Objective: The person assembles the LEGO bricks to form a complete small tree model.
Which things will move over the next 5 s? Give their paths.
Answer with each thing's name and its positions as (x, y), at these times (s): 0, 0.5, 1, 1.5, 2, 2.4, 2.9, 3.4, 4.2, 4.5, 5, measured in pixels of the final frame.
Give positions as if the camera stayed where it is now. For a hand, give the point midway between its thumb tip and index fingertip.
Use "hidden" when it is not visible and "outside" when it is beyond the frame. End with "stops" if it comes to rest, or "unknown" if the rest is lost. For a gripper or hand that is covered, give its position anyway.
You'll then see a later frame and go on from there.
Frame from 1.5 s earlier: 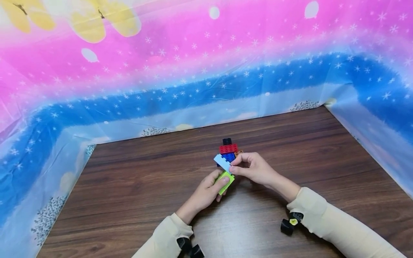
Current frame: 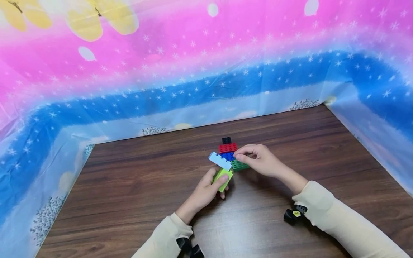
dark green LEGO brick: (240, 165) (244, 172) (239, 167) (236, 172) stops
right hand: (230, 158) (237, 173) (230, 163) (227, 169) (225, 170) stops

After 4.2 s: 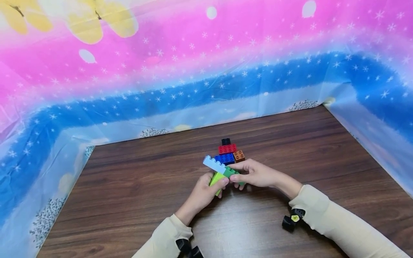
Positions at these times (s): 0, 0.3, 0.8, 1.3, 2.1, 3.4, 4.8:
lime green LEGO trunk piece: (217, 181) (217, 182) (216, 181) (216, 183) (218, 190) stops
dark green LEGO brick: (234, 175) (234, 175) (234, 175) (234, 176) (234, 180) (235, 185) (235, 186)
dark blue LEGO brick: (225, 158) (225, 158) (225, 158) (225, 158) (226, 164) (225, 167) (225, 168)
right hand: (222, 170) (223, 171) (222, 171) (222, 172) (221, 167) (220, 162) (218, 162)

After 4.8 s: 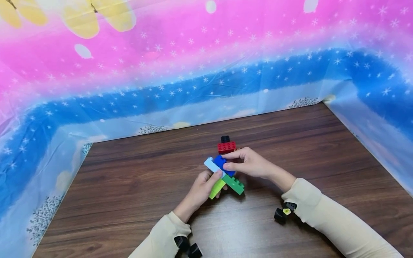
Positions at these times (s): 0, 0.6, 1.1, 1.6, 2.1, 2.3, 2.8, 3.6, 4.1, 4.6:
small orange LEGO brick: hidden hidden hidden hidden hidden (238, 154) (242, 165) (232, 167) stops
right hand: (217, 160) (218, 160) (218, 161) (218, 162) (225, 152) (231, 154) (238, 167) (225, 167) stops

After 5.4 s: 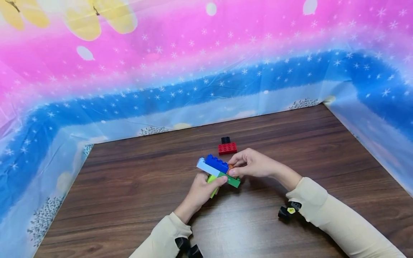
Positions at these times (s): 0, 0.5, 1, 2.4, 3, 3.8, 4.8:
small orange LEGO brick: (231, 168) (231, 169) (231, 168) (232, 167) (234, 171) (237, 177) (236, 176)
red LEGO brick: (227, 148) (227, 148) (227, 148) (226, 149) (238, 160) (231, 161) (228, 160)
right hand: (223, 169) (224, 170) (223, 170) (226, 154) (232, 162) (222, 159) (221, 159)

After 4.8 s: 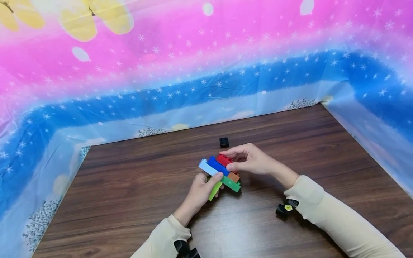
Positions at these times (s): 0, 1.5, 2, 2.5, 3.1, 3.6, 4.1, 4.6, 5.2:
small black LEGO brick: (224, 143) (224, 143) (224, 143) (224, 143) (224, 142) (237, 157) (236, 154) (231, 156) (230, 155)
right hand: (219, 160) (218, 162) (218, 160) (216, 158) (218, 142) (225, 160) (229, 150) (227, 154) (227, 154)

